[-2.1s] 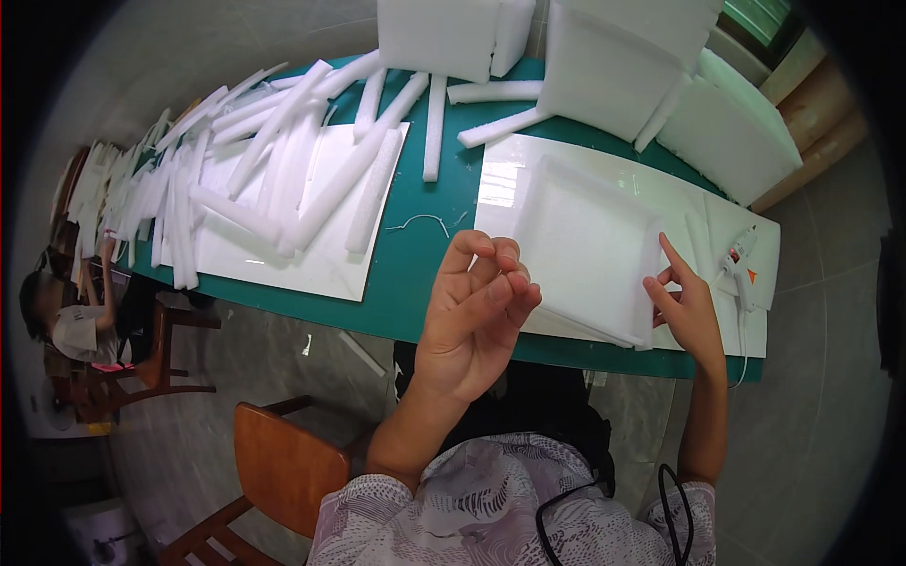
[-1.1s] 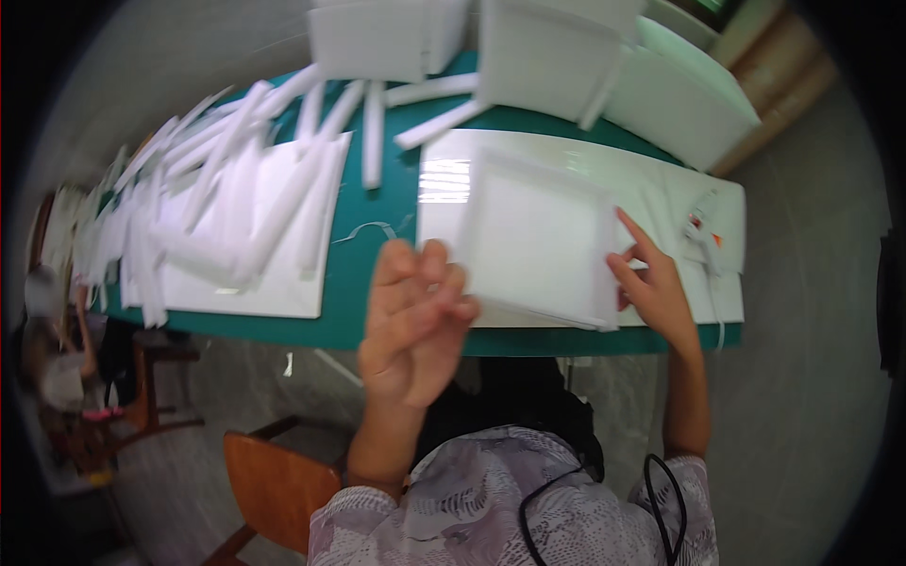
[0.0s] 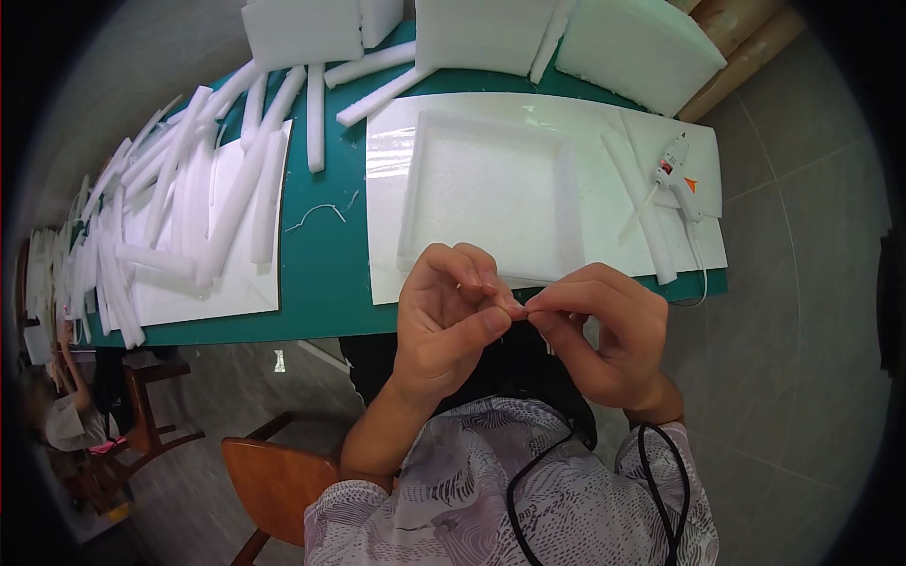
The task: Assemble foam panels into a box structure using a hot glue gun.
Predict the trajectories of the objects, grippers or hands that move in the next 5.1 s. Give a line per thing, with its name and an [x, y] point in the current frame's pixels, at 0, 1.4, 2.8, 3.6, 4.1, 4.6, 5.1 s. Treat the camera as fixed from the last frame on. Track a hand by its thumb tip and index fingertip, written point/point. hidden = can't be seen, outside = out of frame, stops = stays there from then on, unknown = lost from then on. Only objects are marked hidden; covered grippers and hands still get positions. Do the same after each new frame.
left hand: [501, 318]/[464, 283] [508, 315]/[469, 282] [510, 323]/[472, 284] [517, 320]/[480, 286] [516, 317]/[480, 283] [525, 321]/[485, 284] [524, 331]/[482, 296]

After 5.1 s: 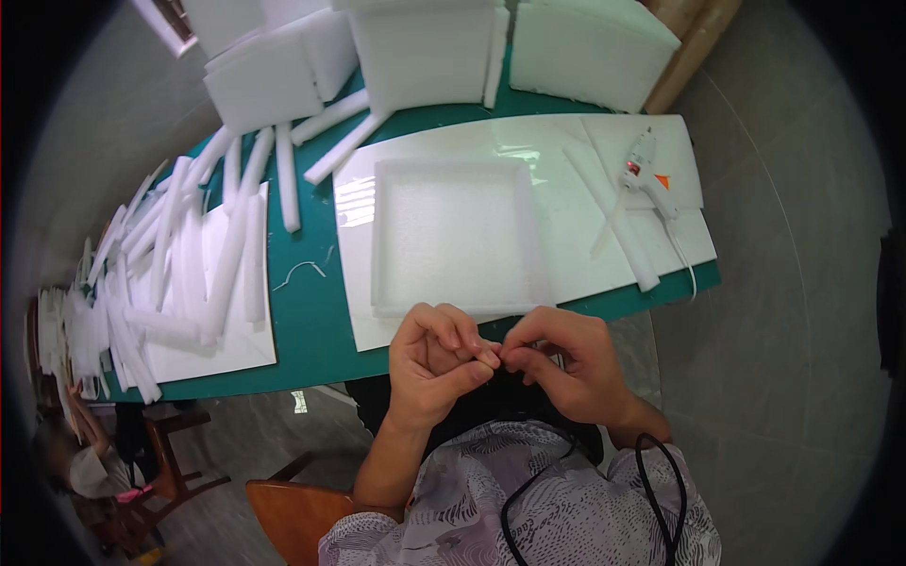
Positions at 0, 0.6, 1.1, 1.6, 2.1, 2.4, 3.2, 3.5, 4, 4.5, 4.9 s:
shallow white foam tray: [459, 236] [459, 236] [459, 239] [463, 268] [451, 285] [449, 274] [466, 268] [448, 260] outside outside outside
left hand: [488, 369]/[447, 340] [339, 353]/[327, 343] [383, 326]/[362, 273] [389, 350]/[360, 292] [384, 348]/[354, 292] [374, 335]/[353, 282] [353, 338]/[331, 330] [333, 333]/[304, 327] [287, 121]/[250, 99] outside outside
right hand: [510, 355]/[510, 348] [583, 288]/[576, 288] [554, 282]/[558, 240] [631, 277]/[579, 223] [622, 270]/[573, 230] [621, 268]/[573, 222] [629, 282]/[574, 238] [640, 287]/[600, 242] [570, 311]/[570, 284] [566, 316]/[565, 287] [562, 319]/[562, 292]

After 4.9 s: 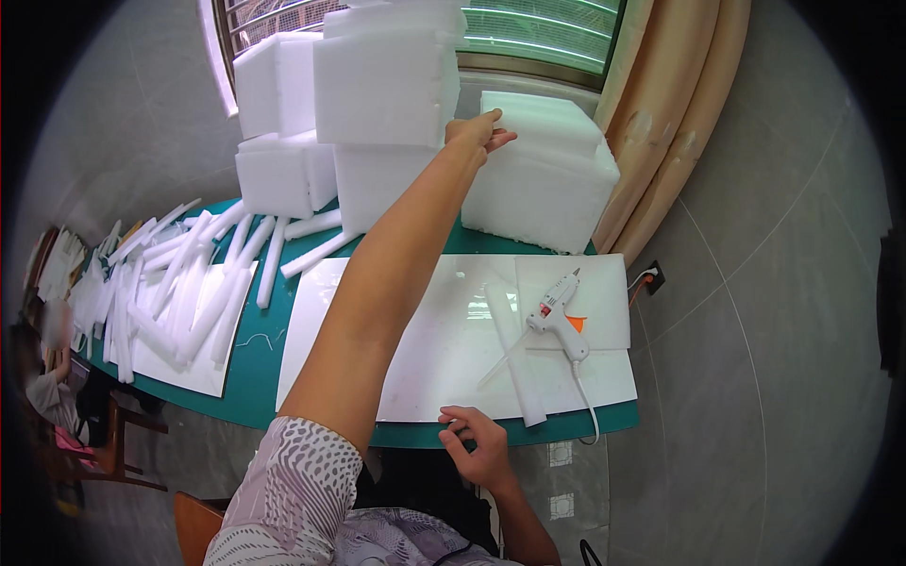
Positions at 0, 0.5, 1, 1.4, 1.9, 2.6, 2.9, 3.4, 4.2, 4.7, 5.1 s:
long white foam strip: [226, 287] [226, 287] [226, 287] [231, 289] [194, 271] [137, 307] [181, 269] [243, 303] [260, 301] stops
left hand: [497, 107]/[492, 124] [462, 158]/[451, 184] [234, 364]/[230, 363] [204, 348]/[191, 337] [190, 365]/[178, 361] [165, 403]/[161, 403] [189, 390]/[178, 392] [210, 383]/[181, 354] [196, 357]/[177, 339] [196, 223]/[182, 182] outside
right hand: [441, 432]/[445, 409] [446, 424]/[445, 407] [467, 408]/[464, 400] [489, 397]/[485, 390] [484, 401]/[484, 394] [475, 410]/[477, 403] [469, 409]/[471, 402] [466, 410]/[469, 403] [471, 411]/[472, 403] [462, 415]/[465, 407] [457, 410]/[458, 402]

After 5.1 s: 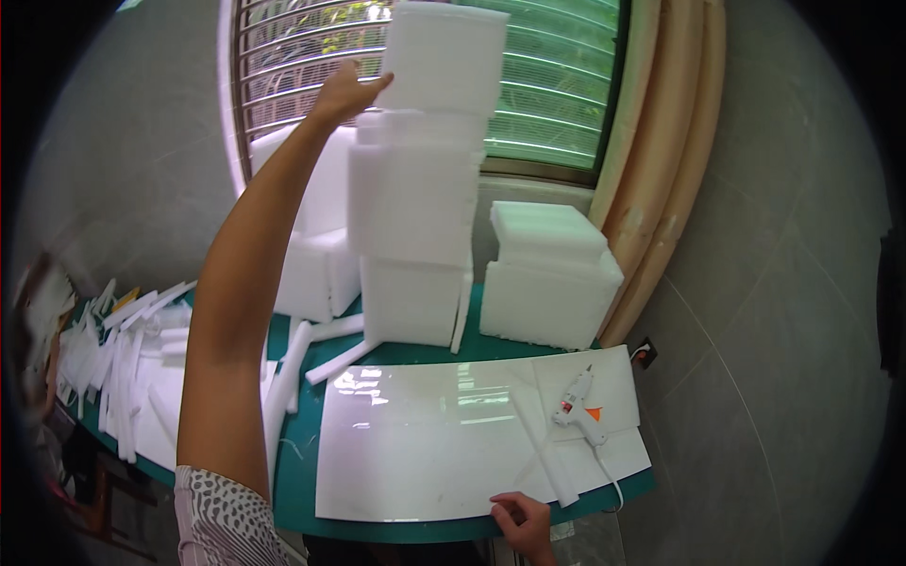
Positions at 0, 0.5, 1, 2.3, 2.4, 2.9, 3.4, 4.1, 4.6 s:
white foam box / its smudged base panel: [446, 59] [452, 56] [441, 10] [387, 459] [386, 456] [413, 436] [390, 449] [358, 462] [371, 460]
white foam side panel: hidden hidden hidden [406, 506] [402, 501] [439, 485] [437, 530] [336, 535] [343, 487]
white foam side panel: hidden hidden hidden [319, 458] [317, 457] [318, 442] [252, 452] [242, 441] [258, 442]
left hand: [392, 81]/[356, 66] [406, 67]/[386, 71] [365, 35]/[354, 37] [361, 530]/[306, 460] [374, 528]/[311, 463] [319, 502]/[310, 484] [229, 475]/[222, 444] [219, 438]/[218, 417] [231, 448]/[227, 428]
right hand: [497, 505]/[496, 498] [497, 514]/[494, 506] [499, 508]/[497, 500] [448, 480]/[471, 444] [447, 483]/[467, 451] [485, 480]/[497, 473] [525, 484]/[526, 473] [532, 479]/[530, 468] [530, 465]/[537, 439]

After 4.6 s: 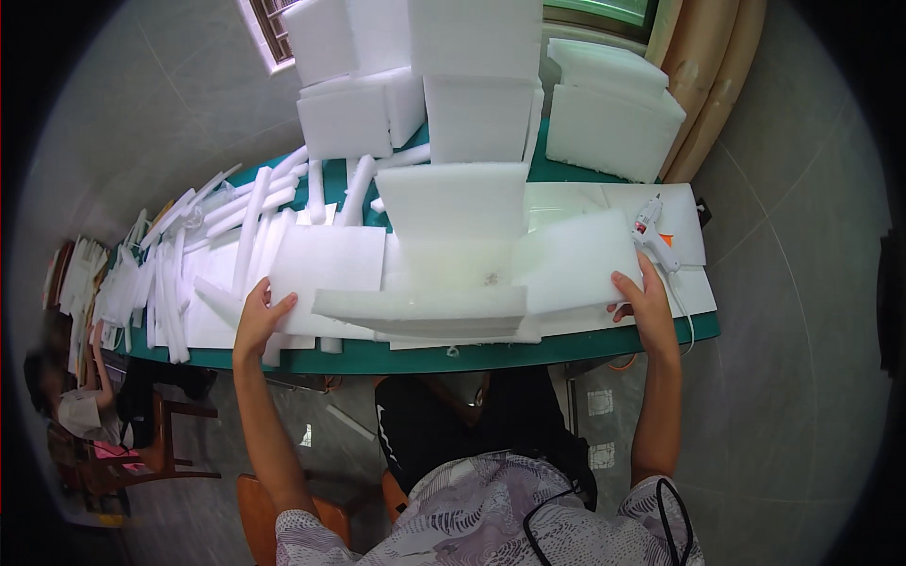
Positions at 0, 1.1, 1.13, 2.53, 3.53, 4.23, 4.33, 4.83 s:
white foam box / its smudged base panel: [453, 269] [478, 275] [477, 275] [467, 285] [466, 274] [500, 275] [506, 271] [509, 276]
white foam side panel: [576, 262] [586, 277] [586, 277] [599, 209] stops
white foam side panel: [453, 202] [457, 206] [456, 206] [456, 208] [479, 183] stops
white foam side panel: [420, 308] [430, 307] [430, 308] [427, 332] [426, 329] [433, 286] stops
white foam side panel: [326, 272] [319, 262] [318, 262] [330, 264] [329, 256] [316, 246] stops
left hand: [293, 298]/[287, 279] [451, 334]/[477, 258] [451, 335]/[477, 260] [464, 362]/[481, 308] [476, 351]/[454, 301] [474, 260]/[432, 233] [470, 262]/[426, 232] [461, 258]/[411, 235]
right hand: [614, 274]/[616, 254] [554, 281]/[537, 268] [553, 281]/[537, 268] [430, 182]/[418, 145] [453, 147]/[452, 140] [458, 146]/[455, 140] stops

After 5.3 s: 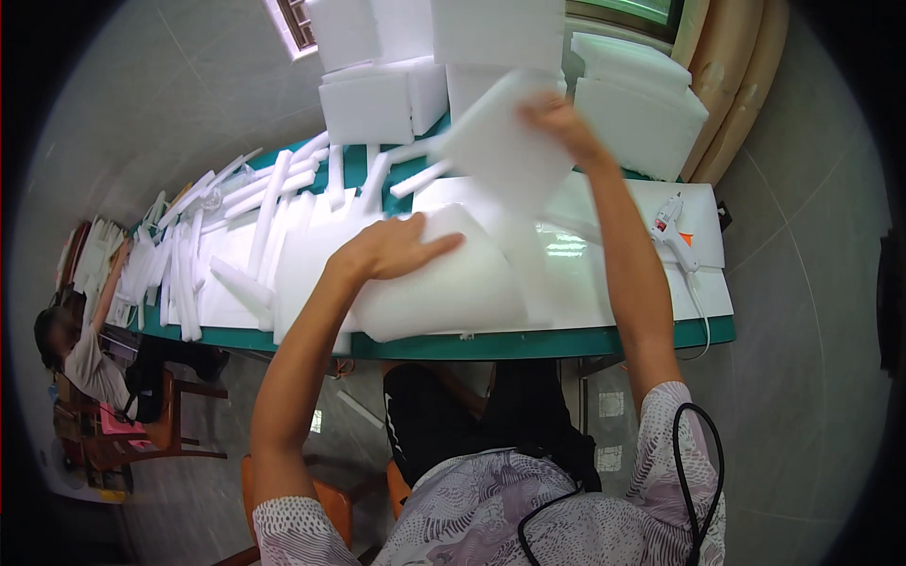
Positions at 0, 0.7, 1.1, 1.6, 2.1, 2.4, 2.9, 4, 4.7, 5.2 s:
white foam box / its smudged base panel: [517, 269] [517, 259] [473, 293] [447, 290] [442, 302] [452, 288] [452, 288] [452, 288] [468, 281] [442, 301]
white foam side panel: [510, 141] [524, 179] [523, 209] stops
white foam side panel: [436, 280] [436, 263] [407, 272] [157, 184] [208, 239] [272, 241] [293, 207] [441, 215] [439, 186] [439, 186]
white foam side panel: [309, 269] [308, 229] [344, 234] [344, 234] [344, 234] [361, 241] [340, 253] hidden [222, 316] [283, 307]
left hand: [457, 242]/[412, 234] [450, 252]/[418, 204] [392, 295]/[357, 242] [77, 265]/[93, 228] [165, 308]/[179, 276] [223, 301]/[237, 284] [318, 300]/[322, 295] [386, 309]/[373, 292] [211, 388]/[199, 376] [249, 372]/[240, 354]
right hand: [516, 115]/[507, 111] [505, 221]/[491, 182] [478, 292]/[463, 260] [476, 287]/[459, 257] [405, 297]/[381, 250] [358, 316]/[345, 259] [361, 281]/[359, 245] [510, 206]/[504, 166] [529, 274]/[540, 240] [502, 313]/[513, 253]

